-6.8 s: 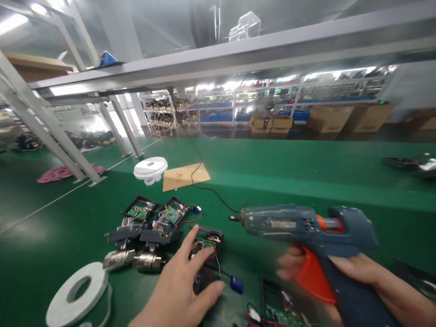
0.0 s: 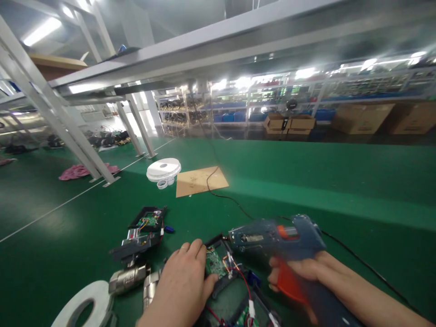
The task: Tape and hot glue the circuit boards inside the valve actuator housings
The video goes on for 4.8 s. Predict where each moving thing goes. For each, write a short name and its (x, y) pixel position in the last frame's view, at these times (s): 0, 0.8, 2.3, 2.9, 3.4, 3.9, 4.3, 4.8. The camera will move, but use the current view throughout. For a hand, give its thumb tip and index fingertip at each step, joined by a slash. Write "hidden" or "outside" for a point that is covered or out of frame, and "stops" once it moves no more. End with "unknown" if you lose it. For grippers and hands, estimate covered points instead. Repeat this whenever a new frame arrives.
blue hot glue gun with orange trigger: (286, 247) (257, 244) (259, 246) (267, 245) (249, 231) (232, 219) (220, 211) (214, 210)
valve actuator housing with circuit board: (208, 271) (206, 266) (207, 268) (196, 266) (168, 269) stops
valve actuator housing with circuit board: (139, 243) (139, 243) (139, 243) (139, 243) (149, 233) (175, 238) stops
left hand: (209, 273)/(207, 252) (208, 275)/(206, 255) (210, 276)/(207, 256) (204, 256)/(199, 235) (161, 231)/(158, 209) (178, 236)/(181, 215) (177, 227)/(179, 224) (177, 227)/(178, 226)
right hand: (283, 256)/(270, 261) (255, 251)/(256, 264) (253, 255)/(259, 265) (265, 255)/(260, 259) unknown

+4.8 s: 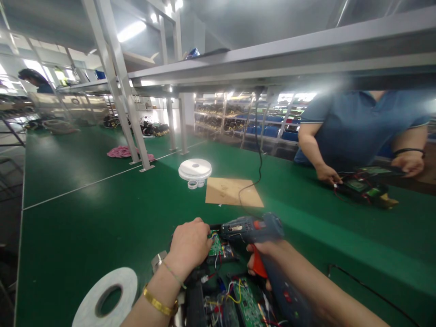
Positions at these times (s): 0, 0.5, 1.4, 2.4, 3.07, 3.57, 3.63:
blue hot glue gun with orange trigger: (260, 236) (258, 236) (258, 239) (259, 238) (269, 209) (239, 190) (230, 193)
valve actuator housing with circuit board: (210, 253) (209, 253) (210, 252) (209, 252) (194, 258) stops
left hand: (210, 239)/(208, 238) (210, 238)/(208, 237) (209, 238)/(207, 235) (208, 238)/(207, 236) (196, 219)/(206, 212) (146, 184)/(110, 175) (144, 183)/(106, 175)
right hand: (253, 240)/(248, 250) (251, 242)/(247, 250) (253, 242)/(249, 254) (255, 243)/(251, 252) (273, 212)/(254, 216) (240, 201)/(239, 197) (235, 203)/(234, 197)

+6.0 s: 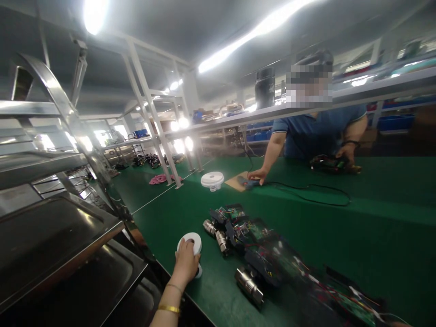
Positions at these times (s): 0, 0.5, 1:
white foam tape roll: (189, 245) (243, 236) (348, 265)
valve actuator housing with circuit board: (344, 300) (353, 307) (365, 316)
left hand: (200, 253)/(196, 242) (242, 252)/(240, 233) (355, 280)/(353, 262)

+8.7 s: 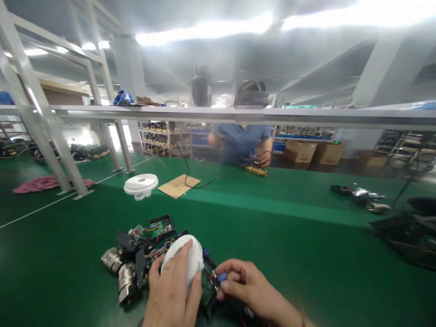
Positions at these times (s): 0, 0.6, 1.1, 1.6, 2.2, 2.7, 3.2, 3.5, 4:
white foam tape roll: (184, 260) (194, 262) (195, 264) (196, 265) (196, 262) (193, 270) (188, 279) (187, 261) (188, 258)
valve actuator housing with circuit board: (209, 289) (216, 287) (217, 289) (217, 291) (222, 292) (205, 284) (209, 269) (203, 275) (205, 274)
left hand: (193, 273)/(191, 245) (201, 279)/(209, 252) (198, 285)/(208, 254) (206, 287)/(211, 258) (210, 276)/(213, 250) unknown
right hand: (218, 285)/(214, 276) (222, 275)/(218, 275) (221, 274)/(215, 276) (219, 275)/(212, 274) (218, 265)/(220, 281) (220, 272)/(212, 272) (220, 285)/(214, 292) (219, 281)/(211, 290) (218, 289)/(209, 300)

